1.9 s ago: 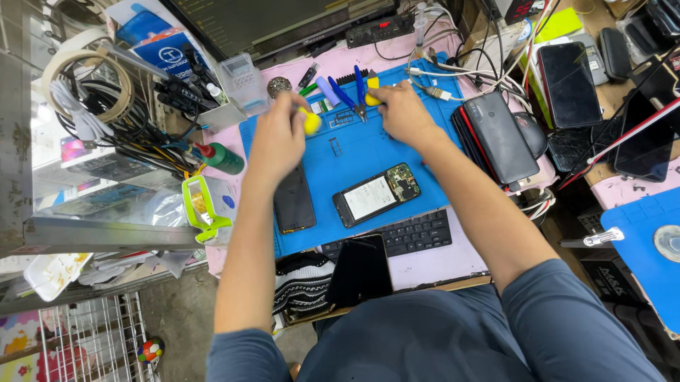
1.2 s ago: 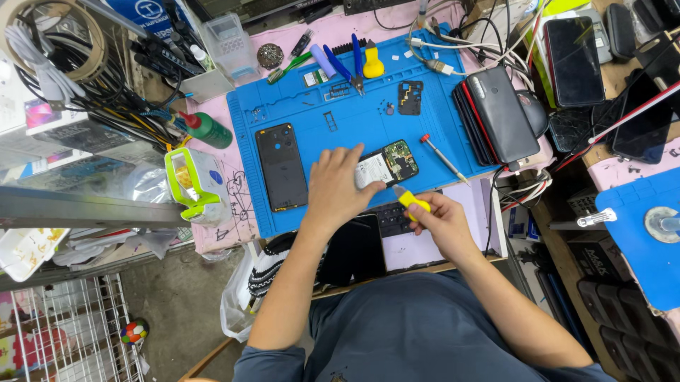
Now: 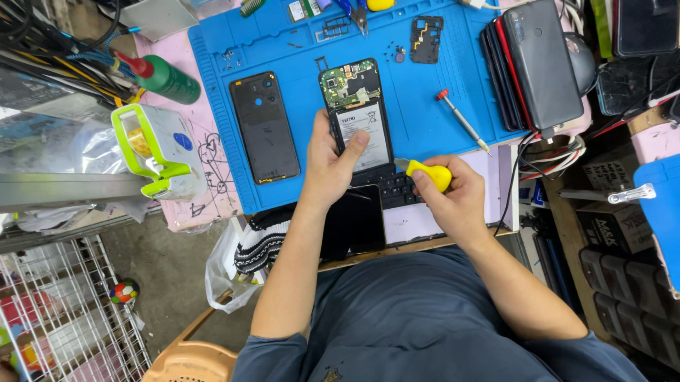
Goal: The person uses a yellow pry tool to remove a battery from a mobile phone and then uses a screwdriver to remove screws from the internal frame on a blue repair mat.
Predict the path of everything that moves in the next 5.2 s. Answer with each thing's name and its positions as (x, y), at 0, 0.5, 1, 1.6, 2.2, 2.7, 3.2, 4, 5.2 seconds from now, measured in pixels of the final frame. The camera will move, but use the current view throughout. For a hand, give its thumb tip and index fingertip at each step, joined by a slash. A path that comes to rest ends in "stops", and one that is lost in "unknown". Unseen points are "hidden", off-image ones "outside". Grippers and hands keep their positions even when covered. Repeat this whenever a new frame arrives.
yellow pry tool: (427, 174) (423, 175) (415, 177) (423, 168) (418, 171) (408, 175) (405, 181) (414, 183) (431, 170)
opened phone with exposed circuit board: (357, 120) (358, 121) (361, 118) (361, 120) (363, 122) (367, 128) (367, 133) (372, 125) (398, 140)
phone battery with white label: (361, 137) (361, 137) (365, 134) (363, 139) (364, 139) (366, 145) (363, 150) (367, 141) (389, 160)
left hand: (365, 133)/(351, 113) (365, 134)/(351, 115) (370, 137)/(352, 116) (356, 131)/(351, 114) (355, 127)/(357, 111) (357, 129)/(359, 114) (348, 127)/(360, 116) (396, 162)/(360, 107) (396, 181)/(375, 116)
right hand: (418, 174)/(421, 167) (412, 173)/(420, 165) (402, 173)/(414, 166) (409, 169)/(408, 170) (406, 170)/(404, 171) (397, 174)/(395, 176) (391, 188)/(395, 178) (400, 188)/(406, 178) (418, 139)/(420, 154)

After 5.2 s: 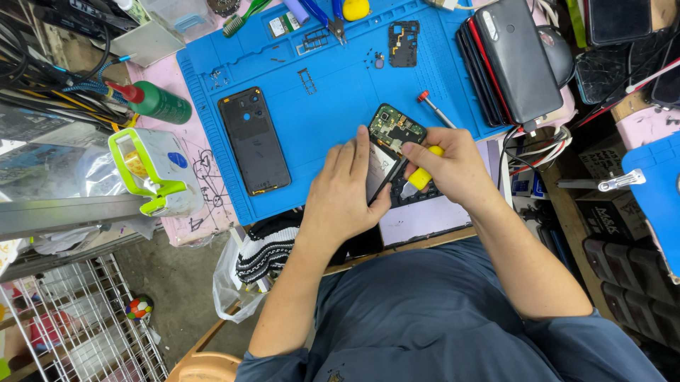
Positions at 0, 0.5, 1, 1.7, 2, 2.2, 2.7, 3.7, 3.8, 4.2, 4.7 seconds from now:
yellow pry tool: (421, 176) (419, 176) (418, 179) (417, 177) (414, 179) (413, 178) (415, 179) (406, 182) stops
opened phone with exposed circuit board: (385, 149) (384, 146) (384, 147) (379, 147) (378, 148) (379, 148) (384, 144) (375, 152) (374, 153) (374, 154) (373, 159)
phone battery with white label: (376, 170) (377, 164) (380, 177) (370, 169) (368, 170) (370, 170) (368, 157) (363, 159) (363, 159) (359, 162) hidden
left hand: (387, 189)/(359, 127) (379, 177)/(365, 135) (383, 156)/(382, 146) (366, 182)/(358, 132) (385, 192)/(356, 133) (390, 190)/(377, 136) (400, 179)/(396, 151) (342, 195)/(344, 153) (343, 193)/(345, 152) (338, 193)/(344, 156) (338, 187)/(341, 160)
right hand: (406, 146)/(410, 160) (403, 146)/(406, 158) (402, 152)/(410, 164) (402, 146)/(402, 158) (397, 148)/(400, 160) (398, 148)/(396, 152) (408, 141)/(402, 163) stops

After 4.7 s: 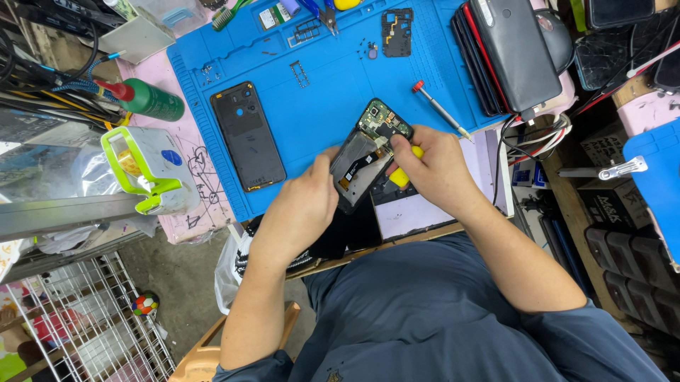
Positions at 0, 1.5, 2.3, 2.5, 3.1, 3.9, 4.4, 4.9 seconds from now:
yellow pry tool: (401, 177) (402, 173) (403, 169) (403, 165) (406, 160) (428, 153) (437, 131) (421, 123)
opened phone with exposed circuit board: (367, 153) (372, 145) (363, 156) (362, 155) (357, 157) (356, 158) (356, 158) (375, 138)
phone battery with white label: hidden (374, 150) (317, 123) (292, 132) (222, 166) (203, 188) (210, 186) (219, 188)
left hand: (331, 182)/(333, 154) (350, 169)/(362, 129) (303, 149)/(306, 108) (280, 153)/(272, 118) (219, 183)/(198, 152) (209, 209)/(194, 190) (236, 199)/(224, 182) (395, 163)/(359, 105)
right hand: (393, 139)/(396, 156) (392, 135)/(387, 146) (387, 130)/(389, 145) (390, 127)/(389, 132) (392, 128)/(393, 117) (418, 125)/(410, 114) (425, 150)/(433, 112) (419, 147)/(431, 122)

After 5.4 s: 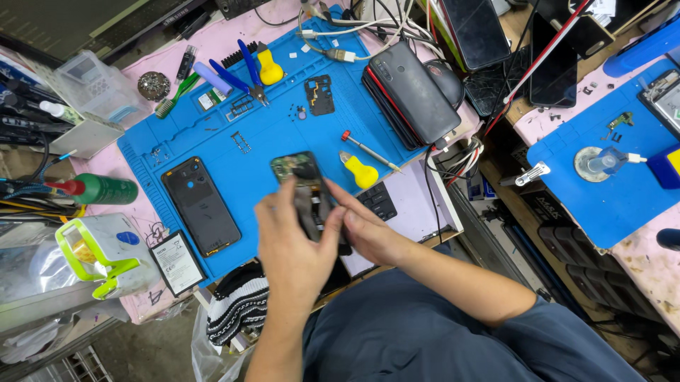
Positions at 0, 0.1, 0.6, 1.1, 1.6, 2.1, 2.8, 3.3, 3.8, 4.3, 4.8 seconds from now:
opened phone with exposed circuit board: (309, 202) (318, 199) (319, 203) (309, 216) (316, 206) (313, 230) (270, 221) (290, 222) (276, 212) stops
red-capped screwdriver: (371, 152) (371, 152) (371, 152) (371, 152) (371, 152) (371, 152) (371, 152) (371, 152) (371, 152) (348, 136) (340, 135)
left hand: (336, 210)/(286, 178) (339, 210)/(303, 177) (316, 201)/(310, 188) (313, 219)/(308, 215) (331, 294)/(327, 289) (272, 255)/(243, 199) (245, 240)/(222, 181) (276, 262)/(232, 205) (273, 255)/(231, 214) (277, 249)/(233, 208) (297, 203)/(288, 173)
right hand: (347, 214)/(322, 183) (352, 202)/(320, 177) (342, 245)/(326, 179) (337, 224)/(314, 188) (348, 196)/(313, 173) (343, 197)/(301, 206) (338, 234)/(323, 213) (336, 194)/(330, 179) (310, 193)/(309, 177) (334, 150)/(336, 136) (327, 148)/(306, 122)

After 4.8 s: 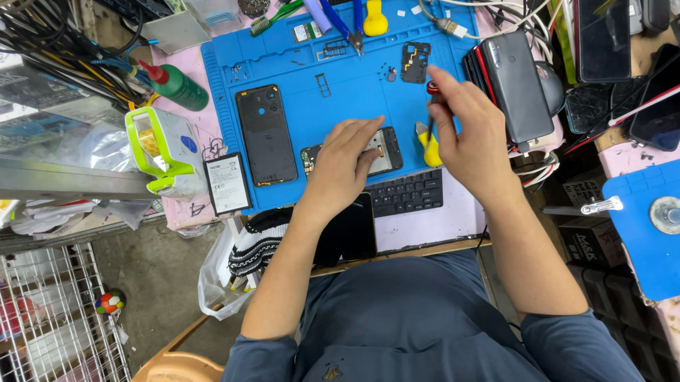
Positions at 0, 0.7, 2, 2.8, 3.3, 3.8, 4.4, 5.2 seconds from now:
red-capped screwdriver: (433, 106) (398, 133) (393, 135) (386, 132) (392, 140) (399, 149) stops
black SIM tray: (322, 84) (322, 84) (322, 84) (322, 84) (322, 84) (306, 91) (299, 92) (290, 92)
left hand: (379, 156)/(382, 123) (385, 145)/(395, 132) (393, 151)/(395, 133) (398, 146)/(383, 147) (340, 116)/(349, 101) (315, 100)/(307, 78) (296, 103)/(298, 73) (370, 156)/(379, 134)
right hand: (438, 108)/(433, 73) (403, 129)/(396, 116) (394, 142)/(389, 119) (395, 135)/(389, 130) (390, 154)/(385, 126) (402, 137)/(400, 117) (386, 137)/(392, 113) (403, 149)/(396, 141)

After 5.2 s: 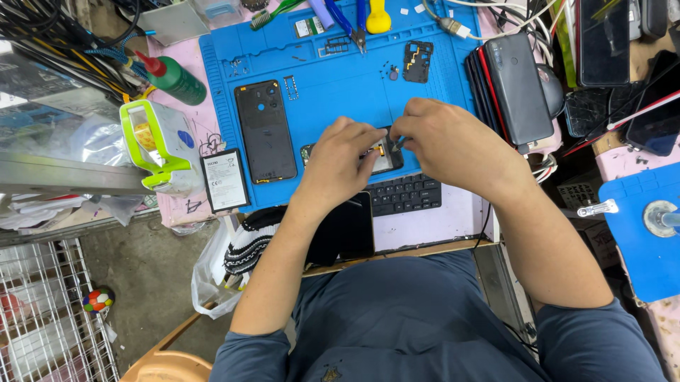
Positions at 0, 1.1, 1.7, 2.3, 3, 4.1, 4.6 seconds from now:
red-capped screwdriver: (399, 143) (462, 142) (443, 134) (420, 142) (403, 147) hidden (403, 147)
left hand: (373, 154)/(383, 132) (381, 128)/(372, 128) (331, 64)/(330, 57) (375, 155)/(402, 145) (383, 154)/(397, 146) (380, 158)/(386, 134) (365, 163)/(364, 145)
right hand: (406, 148)/(400, 139) (465, 146)/(460, 135) (458, 140)/(451, 135) (428, 144)/(423, 139) (420, 154)/(411, 148) (404, 147)/(406, 125) (408, 140)/(417, 133)

